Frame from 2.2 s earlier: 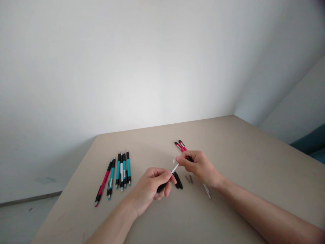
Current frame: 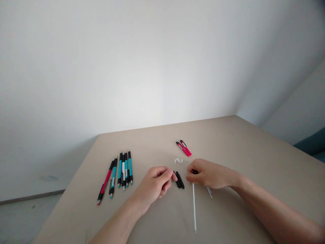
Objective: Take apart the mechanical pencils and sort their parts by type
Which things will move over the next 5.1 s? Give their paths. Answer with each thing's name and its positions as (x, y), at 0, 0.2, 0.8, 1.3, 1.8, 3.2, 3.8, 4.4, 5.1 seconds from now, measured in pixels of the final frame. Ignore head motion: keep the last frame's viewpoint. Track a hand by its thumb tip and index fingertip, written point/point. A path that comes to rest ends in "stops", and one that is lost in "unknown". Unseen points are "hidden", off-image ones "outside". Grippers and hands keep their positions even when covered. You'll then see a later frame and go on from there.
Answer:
white pen refill: (194, 208) (192, 206) (187, 193) (181, 166) (209, 179) (211, 182) stops
red pen barrel: (196, 172) (194, 173) (195, 164) (202, 164) (208, 155) (186, 145) (188, 144) stops
left hand: (175, 170)/(176, 181) (175, 170)/(177, 183) (176, 171)/(178, 184) (182, 181)/(183, 193) (177, 172)/(183, 185) (166, 161)/(170, 168) (162, 157)/(165, 163) (169, 162)/(169, 163) (168, 165)/(168, 162)
right hand: (189, 178)/(200, 179) (189, 177)/(199, 178) (184, 167)/(197, 173) (182, 148)/(189, 160) (198, 158)/(212, 162) (189, 146)/(186, 146) (184, 147)/(185, 146) (175, 164)/(170, 164) (182, 161)/(179, 164)

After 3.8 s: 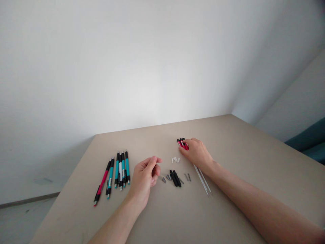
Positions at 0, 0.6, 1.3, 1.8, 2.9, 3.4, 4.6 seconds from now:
red pen barrel: (185, 143) (186, 143) (186, 143) (186, 143) (194, 144) stops
pair of red pen barrels: (181, 144) (181, 144) (181, 144) (182, 146) (189, 143) stops
pair of white pen refills: (201, 179) (201, 179) (201, 179) (201, 179) (201, 179) (206, 173) hidden
left hand: (159, 156)/(162, 162) (166, 161)/(166, 162) (166, 164)/(166, 161) stops
right hand: (181, 146)/(183, 145) (172, 163)/(167, 163) (179, 160)/(176, 163) (185, 145)/(183, 139) (192, 160)/(202, 161) (203, 169)/(212, 176) (172, 160)/(170, 158)

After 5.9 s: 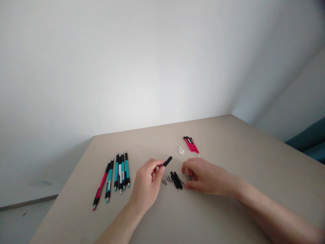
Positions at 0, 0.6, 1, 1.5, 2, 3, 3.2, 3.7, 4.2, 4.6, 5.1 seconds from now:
black pen grip: (167, 162) (167, 161) (167, 161) (166, 160) (166, 160) (162, 159) (161, 159) (167, 160) (170, 162) (182, 171) (182, 171)
small metal springs: (188, 178) (191, 171) (193, 167) (195, 162) hidden hidden hidden hidden hidden hidden hidden
black pen grip: (175, 180) (175, 180) (175, 180) (175, 180) (173, 177) (179, 176) (179, 175) (187, 163) stops
black pen grip: (178, 180) (178, 180) (178, 180) (178, 180) (178, 178) hidden hidden hidden (196, 173) (190, 174) (185, 174)
left hand: (163, 166)/(167, 164) (163, 166)/(166, 163) (164, 166)/(166, 162) (164, 165)/(166, 162) (163, 165)/(166, 163) (159, 163)/(160, 153) (157, 162)/(160, 154) (165, 164)/(169, 161) (171, 165)/(175, 165) (174, 167)/(180, 167) (188, 189)/(191, 186)
right hand: (187, 185)/(185, 176) (186, 183)/(180, 182) (190, 178)/(186, 181) (194, 164)/(192, 164) (180, 181)/(176, 176) (181, 179)/(179, 179) (180, 177)/(179, 177) (183, 161)/(184, 164) (191, 157)/(190, 156) (189, 160)/(185, 160) (185, 164)/(183, 162)

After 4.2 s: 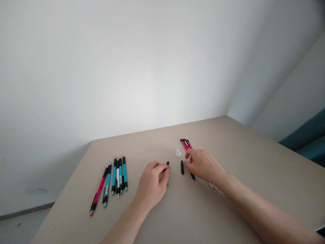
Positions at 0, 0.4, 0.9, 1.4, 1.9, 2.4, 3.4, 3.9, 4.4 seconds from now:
black pen grip: (167, 165) (179, 174) (178, 174) (178, 174) (177, 173) (173, 167) stops
black pen grip: (192, 176) (187, 176) (182, 177) (182, 173) (183, 170) (182, 165) (184, 166) stops
left hand: (168, 169)/(172, 168) (170, 170)/(176, 170) (184, 192)/(188, 189) (184, 191)/(187, 184) (180, 185)/(185, 184) (175, 178)/(181, 172) (149, 166)/(154, 162) (149, 166)/(154, 163) (148, 166)/(153, 165)
right hand: (188, 160)/(187, 159) (186, 163)/(182, 163) (181, 167)/(179, 165) (181, 167)/(179, 166) (188, 170)/(180, 167) (184, 165)/(180, 160) (165, 188)/(166, 196) (193, 182)/(192, 187) (192, 180)/(191, 181)

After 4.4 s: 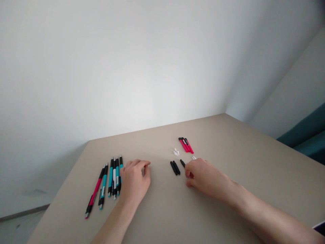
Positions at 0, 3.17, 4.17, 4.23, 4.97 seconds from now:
red and black pen: (94, 192) (157, 177) (161, 189) (161, 189) (162, 183)
left hand: (145, 166)/(150, 164) (158, 167)/(157, 167) (150, 179)/(148, 186) (150, 180)/(146, 188) (150, 170)/(139, 187)
right hand: (190, 180)/(189, 180) (154, 219)/(170, 227) (158, 187)/(167, 204) (158, 187)/(167, 204) (162, 188)/(162, 190)

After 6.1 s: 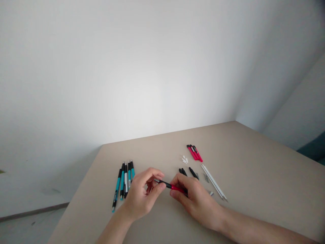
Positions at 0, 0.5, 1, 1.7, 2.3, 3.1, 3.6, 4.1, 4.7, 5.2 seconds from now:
red and black pen: (174, 188) (174, 189) (175, 185) (174, 187) (173, 190) (176, 185) (177, 184) (184, 172) (194, 156) (194, 158)
metal cone tip: (156, 180) (156, 181) (156, 181) hidden hidden hidden (160, 180) (158, 171) (181, 193) (198, 191)
left hand: (164, 184)/(164, 180) (163, 178)/(150, 192) (166, 184)/(167, 182) (162, 182)/(167, 183) (163, 180)/(153, 197) (162, 179)/(161, 187) (163, 180)/(163, 188) (160, 172)/(159, 172) (182, 194)/(188, 196) (194, 194)/(194, 197)
right hand: (172, 191)/(173, 194) (172, 190)/(172, 192) (173, 187)/(170, 189) (171, 188)/(177, 202) (173, 191)/(180, 204) (173, 186)/(181, 197) (173, 185)/(180, 197) (179, 171)/(182, 181) (189, 155)/(189, 164) (189, 158)/(190, 167)

